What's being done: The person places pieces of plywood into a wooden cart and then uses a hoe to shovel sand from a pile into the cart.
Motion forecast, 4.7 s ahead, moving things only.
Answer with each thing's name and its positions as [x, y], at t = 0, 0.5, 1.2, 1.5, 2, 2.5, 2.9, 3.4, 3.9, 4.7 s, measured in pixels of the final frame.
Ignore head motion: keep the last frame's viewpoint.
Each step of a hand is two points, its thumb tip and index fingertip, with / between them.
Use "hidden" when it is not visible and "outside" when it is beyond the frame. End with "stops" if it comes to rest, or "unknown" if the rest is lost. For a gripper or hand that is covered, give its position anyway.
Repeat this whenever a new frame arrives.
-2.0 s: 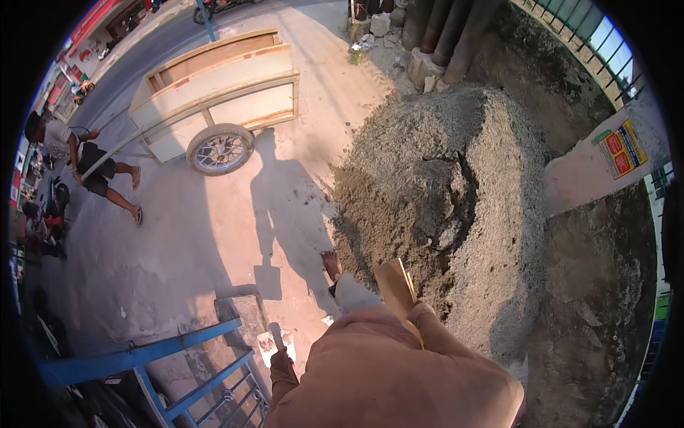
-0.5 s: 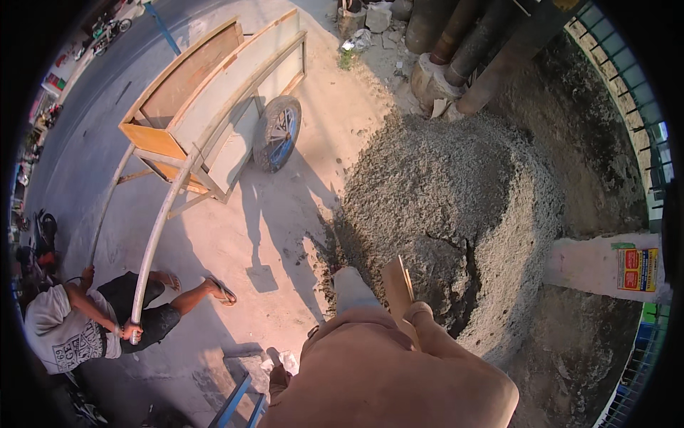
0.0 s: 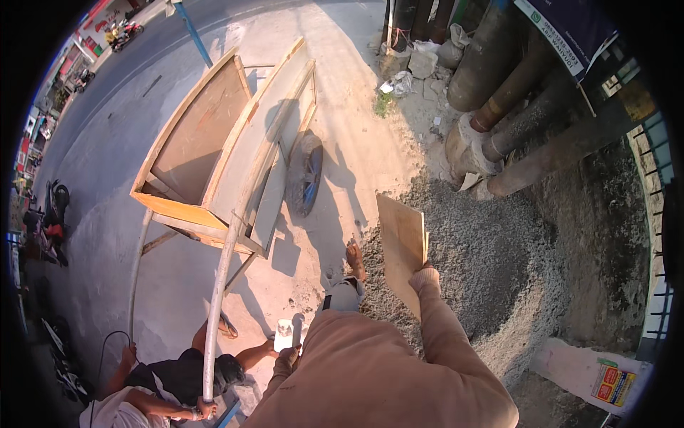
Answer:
hoe with wooden handle: [289, 336] [325, 317] [396, 270] [404, 256] [435, 262] [434, 277] [418, 268] [412, 290] [402, 347] [380, 349]
large plywood sheet: [402, 248] [459, 213] [417, 103] [398, 108] [347, 136] [324, 168] [282, 214] [265, 279] [266, 332] [258, 382]
left hand: [299, 350]/[299, 354] [348, 306]/[347, 311] [402, 259]/[405, 265] [407, 249]/[411, 254] [427, 250]/[432, 249] [428, 265]/[431, 257] [413, 249]/[420, 251] [402, 287]/[405, 277] [397, 337]/[396, 326] [372, 348]/[374, 338]
right hand: [418, 268]/[420, 267] [452, 212]/[452, 213] [433, 109]/[432, 105] [409, 110]/[409, 106] [364, 126]/[363, 129] [339, 157]/[336, 156] [294, 194]/[291, 195] [271, 256]/[269, 255] [268, 307]/[267, 310] [253, 370]/[248, 367]

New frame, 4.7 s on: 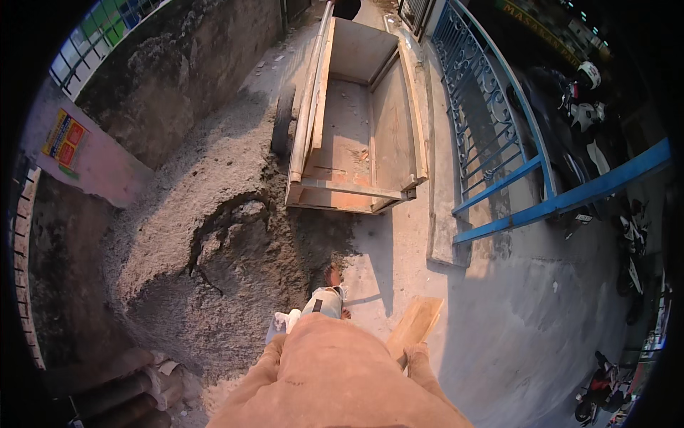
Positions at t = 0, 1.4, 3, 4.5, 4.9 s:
hoe with wooden handle: [283, 324] [325, 194] [248, 135] [256, 122] [256, 122]
large plywood sheet: [414, 330] [421, 180] [395, 122] [376, 66] [394, 51]
small plywood pieces: hidden hidden hidden [410, 55] [424, 40]
left hand: [290, 331]/[286, 336] [327, 227]/[327, 232] [240, 167]/[236, 173] [344, 65]/[344, 74] [345, 75]/[343, 83]
right hand: [410, 348]/[416, 347] [431, 188]/[433, 186] [408, 126]/[408, 125] [401, 65]/[403, 67] [409, 49]/[414, 54]

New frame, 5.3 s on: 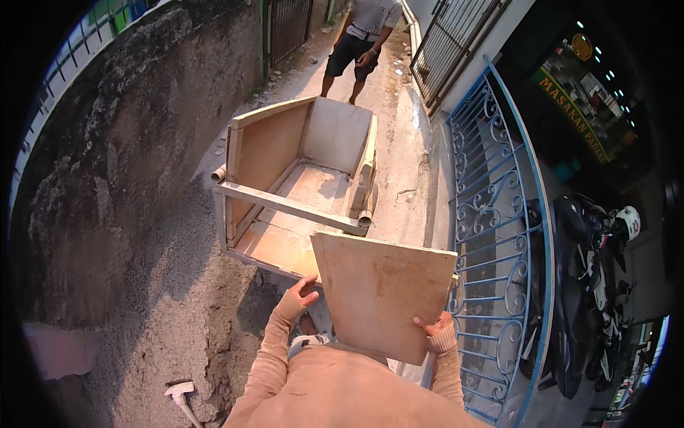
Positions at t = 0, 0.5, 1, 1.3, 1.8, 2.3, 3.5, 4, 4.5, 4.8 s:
large plywood sheet: [383, 294] [367, 291] [358, 305] [328, 296] [315, 317] [332, 305] [323, 360] [314, 389] [325, 406] [318, 395]
small plywood pieces: [456, 291] [439, 284] [423, 276] [381, 261] [368, 273] [389, 260] [317, 353] [309, 382] [321, 402] [311, 388]
left hand: [315, 291]/[311, 277] [327, 292]/[322, 281] [311, 309]/[308, 298] [278, 315]/[286, 304] [271, 332]/[268, 320] [287, 318]/[283, 310] [282, 383]/[273, 374] [281, 409]/[267, 402] outside/[283, 423] [291, 417]/[277, 413]
right hand: [414, 321]/[416, 311] [409, 306]/[409, 296] [401, 310]/[401, 303] [483, 222]/[454, 222] [356, 287]/[353, 271] [365, 272]/[376, 253] [363, 336]/[361, 322] [351, 358]/[351, 345] [312, 306]/[318, 311] [298, 348]/[308, 348]

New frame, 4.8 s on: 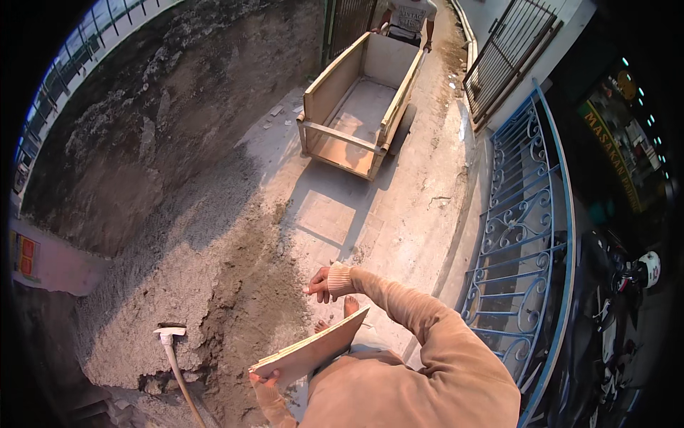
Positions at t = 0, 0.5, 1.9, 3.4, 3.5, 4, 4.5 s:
large plywood sheet: [312, 352] [316, 343] [334, 381] outside outside outside outside
small plywood pieces: [307, 342] [313, 334] [327, 380] [290, 427] [293, 426] outside hidden
wooden cart: [361, 105] [361, 105] [361, 105] [215, 360] [205, 388] stops
left hand: [277, 368]/[264, 361] [282, 358]/[275, 352] [304, 407]/[296, 403] outside outside outside outside
right hand: [306, 291]/[315, 297] [330, 301]/[334, 307] [333, 330]/[330, 334] [286, 340]/[290, 357] [282, 344]/[279, 371] [175, 350]/[174, 318] [227, 376]/[233, 365]

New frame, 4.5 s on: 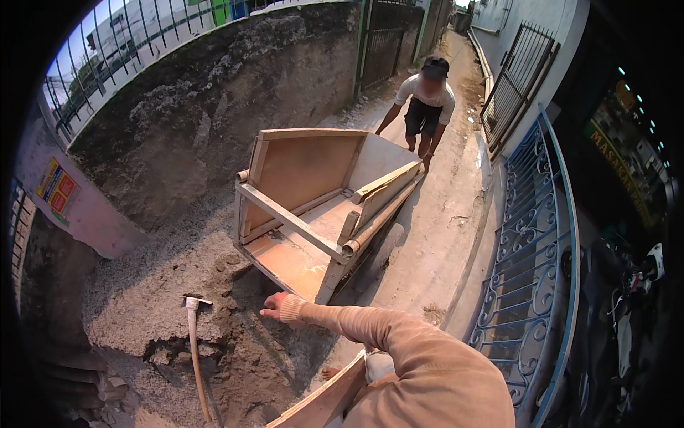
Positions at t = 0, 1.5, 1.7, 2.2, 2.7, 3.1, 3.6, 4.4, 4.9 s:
large plywood sheet: [326, 400] [317, 380] [320, 363] [325, 329] [332, 297] [298, 278] [318, 238] [310, 271] [312, 272]
small plywood pieces: hidden [312, 376] [315, 359] [322, 327] [325, 292] [288, 273] [278, 227] [313, 259] [323, 261]
wooden cart: [321, 203] [333, 207] [340, 208] [353, 200] [348, 214] stops
left hand: [290, 405]/[271, 399] [289, 402]/[280, 402] [291, 388]/[287, 389] [299, 345]/[297, 349] [290, 302]/[292, 305] [274, 291]/[273, 283] [319, 263]/[310, 271] [318, 269]/[318, 271] [321, 276]/[319, 278]
right hand: [270, 313]/[277, 309] [345, 248]/[361, 251] [352, 248]/[367, 248] [359, 251]/[373, 252] [369, 238]/[386, 240] [323, 264]/[315, 258] [337, 234]/[342, 231] [323, 266]/[324, 265] [326, 271]/[328, 263]

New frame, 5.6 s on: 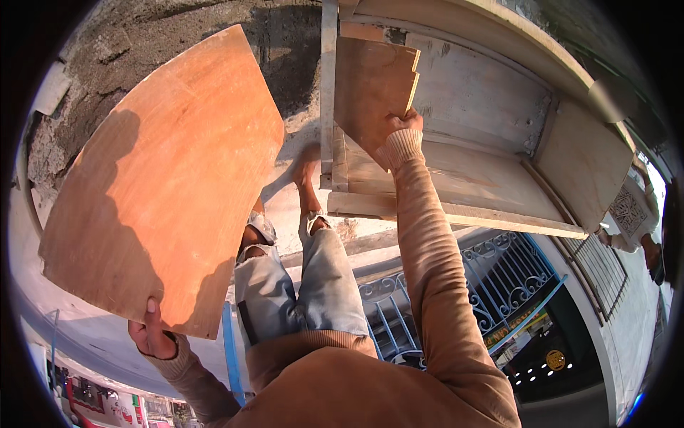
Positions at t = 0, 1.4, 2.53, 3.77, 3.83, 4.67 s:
large plywood sheet: [166, 193] [222, 179] [214, 187] [165, 221] [168, 220] [172, 233]
small plywood pieces: [374, 94] [418, 96] [403, 87] [339, 99] [337, 98] [328, 105]
left hand: [148, 302]/[147, 288] [183, 257]/[180, 246] [199, 265]/[197, 251] [172, 285]/[175, 279] [176, 285]/[179, 278] [180, 285]/[185, 277]
right hand: [386, 109]/[385, 104] [417, 126]/[419, 117] [397, 112]/[399, 115] [339, 122]/[345, 126] [335, 120]/[341, 127] [331, 124]/[337, 130]

